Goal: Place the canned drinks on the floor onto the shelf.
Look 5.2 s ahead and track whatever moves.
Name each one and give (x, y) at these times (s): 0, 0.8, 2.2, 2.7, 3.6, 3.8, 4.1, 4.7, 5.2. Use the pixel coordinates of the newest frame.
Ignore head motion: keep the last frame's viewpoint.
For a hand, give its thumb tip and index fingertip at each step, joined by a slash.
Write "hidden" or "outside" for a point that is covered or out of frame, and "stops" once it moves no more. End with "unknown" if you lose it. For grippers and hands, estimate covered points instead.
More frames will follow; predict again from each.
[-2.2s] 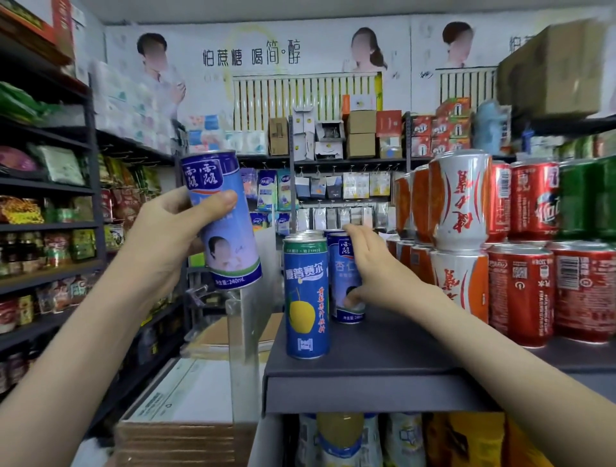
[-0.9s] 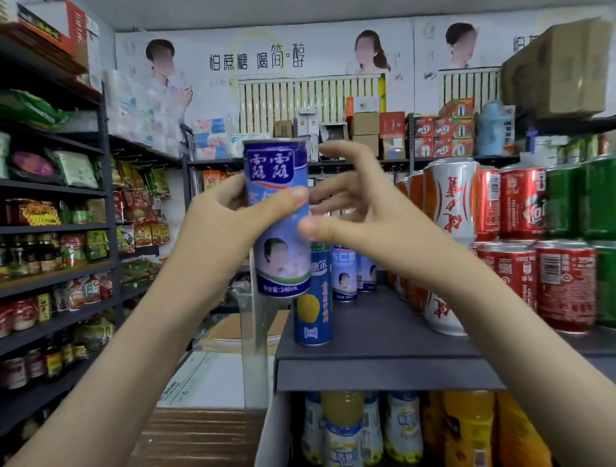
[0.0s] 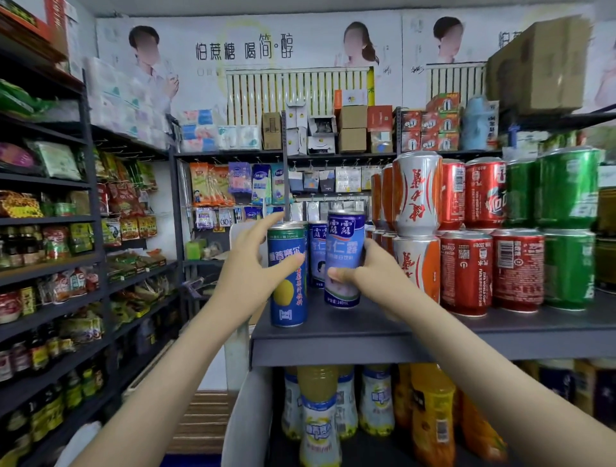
blue almond drink can: (345, 259) (336, 264) (342, 259) (348, 245) stops
left hand: (300, 252)/(286, 209) (293, 260)/(293, 222) (292, 262)/(291, 221) (305, 272)/(298, 212) outside outside unknown
right hand: (329, 275)/(340, 250) (334, 273)/(329, 217) (340, 255)/(336, 211) (327, 281)/(335, 220) outside unknown

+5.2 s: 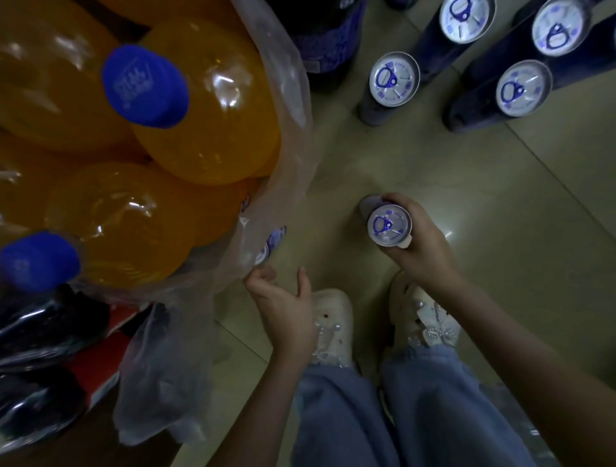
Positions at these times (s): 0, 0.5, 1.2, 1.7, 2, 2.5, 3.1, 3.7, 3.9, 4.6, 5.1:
left hand: (303, 270)/(271, 271) (283, 236)/(247, 229) unknown
right hand: (379, 242)/(382, 201) (368, 236)/(376, 201) unknown

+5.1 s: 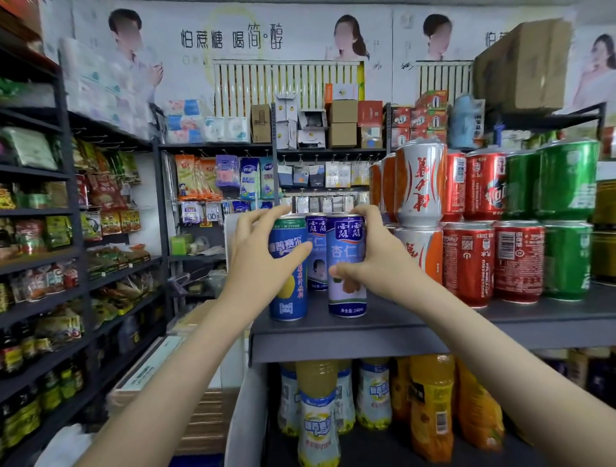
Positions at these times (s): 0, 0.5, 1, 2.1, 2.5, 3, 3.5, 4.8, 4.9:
blue almond drink can: (346, 266) (348, 261) (344, 253) (350, 246) stops
left hand: (306, 241)/(291, 203) (301, 247)/(292, 212) (305, 259)/(293, 207) outside outside outside unknown
right hand: (333, 271)/(344, 214) (348, 281)/(345, 231) (348, 247)/(338, 198) outside outside unknown

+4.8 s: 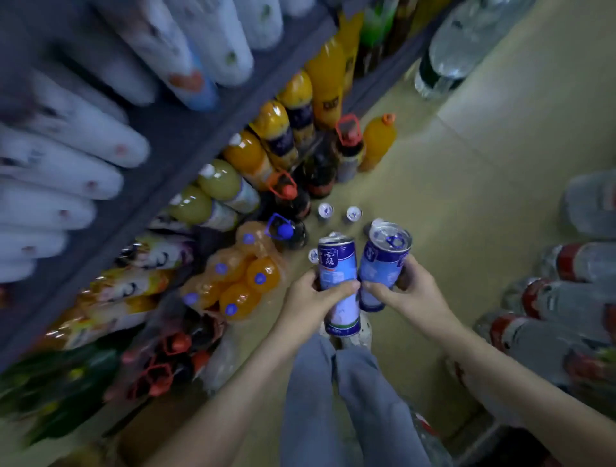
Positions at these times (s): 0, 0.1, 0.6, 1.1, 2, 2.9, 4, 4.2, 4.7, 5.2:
blue almond drink can: (339, 286) (326, 286) hidden hidden hidden hidden hidden hidden hidden hidden

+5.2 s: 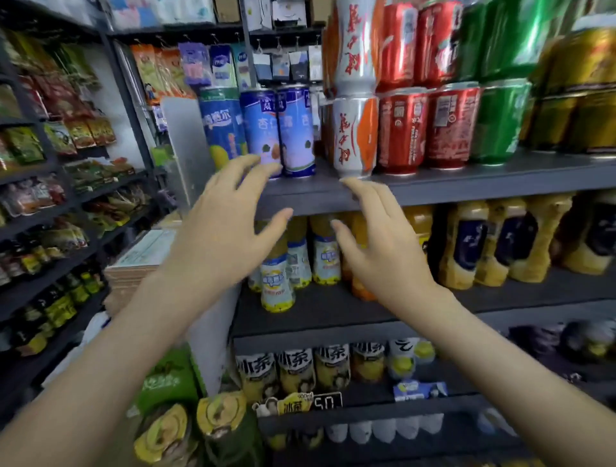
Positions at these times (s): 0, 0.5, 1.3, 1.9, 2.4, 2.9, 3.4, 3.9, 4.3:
blue almond drink can: hidden outside outside outside outside (613, 431) (258, 189) (159, 136) (181, 136)
blue almond drink can: hidden outside outside outside outside outside (348, 167) (275, 140) (266, 140)
left hand: (288, 206)/(274, 164) outside outside outside outside outside/(600, 365) (266, 151)/(269, 149) (149, 88)/(159, 88) (175, 91)/(177, 87)
right hand: (338, 218)/(343, 180) outside outside outside outside outside/(597, 364) (335, 160)/(332, 140) (268, 137)/(269, 119) (264, 137)/(272, 124)

